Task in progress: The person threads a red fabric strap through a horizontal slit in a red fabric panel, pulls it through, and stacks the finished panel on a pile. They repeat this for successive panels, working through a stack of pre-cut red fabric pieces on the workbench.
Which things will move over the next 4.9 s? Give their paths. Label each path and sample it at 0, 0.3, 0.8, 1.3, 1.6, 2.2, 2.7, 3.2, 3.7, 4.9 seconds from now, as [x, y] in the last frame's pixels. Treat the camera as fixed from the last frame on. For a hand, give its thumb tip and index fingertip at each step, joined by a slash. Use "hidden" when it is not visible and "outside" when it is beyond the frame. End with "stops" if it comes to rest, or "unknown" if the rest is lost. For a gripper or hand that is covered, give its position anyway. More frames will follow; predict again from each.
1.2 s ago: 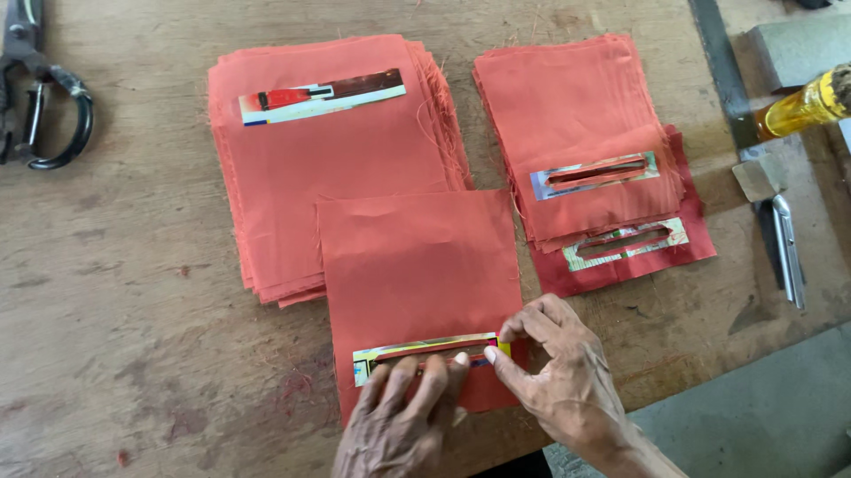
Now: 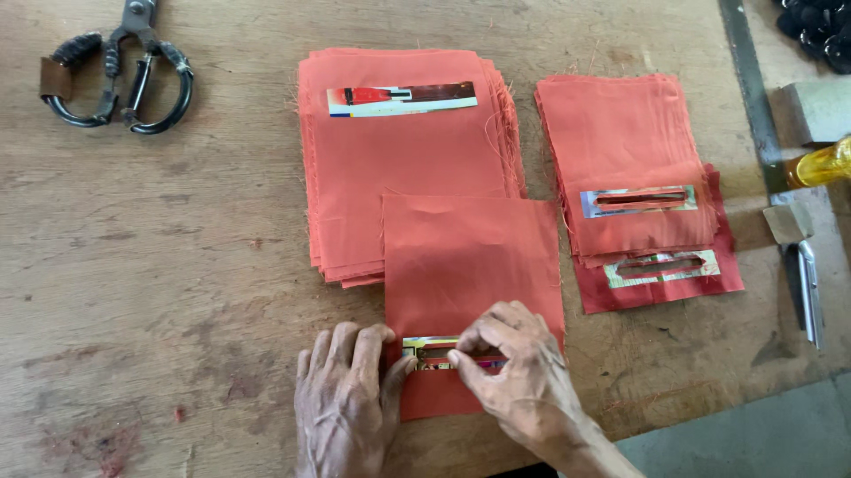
red fabric panel with a yellow-edged slit: [472, 303] [470, 304] [469, 299] [480, 290] [487, 289] [456, 296] [463, 295] [467, 293] [470, 292] [432, 295]
left hand: [413, 360]/[388, 334] [406, 362]/[378, 325] [406, 355]/[397, 340] [411, 356]/[427, 350] [431, 356]/[437, 333] [389, 342]/[386, 317] [407, 346]/[399, 316] [400, 339]/[379, 326] [403, 337]/[372, 321] [368, 336]/[344, 319]
right hand: [458, 358]/[470, 354] [505, 356]/[519, 353] [506, 359]/[509, 347] [471, 359]/[473, 352] [485, 365]/[481, 356] [565, 317]/[554, 287] [557, 323]/[557, 304] [566, 336]/[558, 310] [564, 333]/[555, 306] [533, 346]/[513, 319]

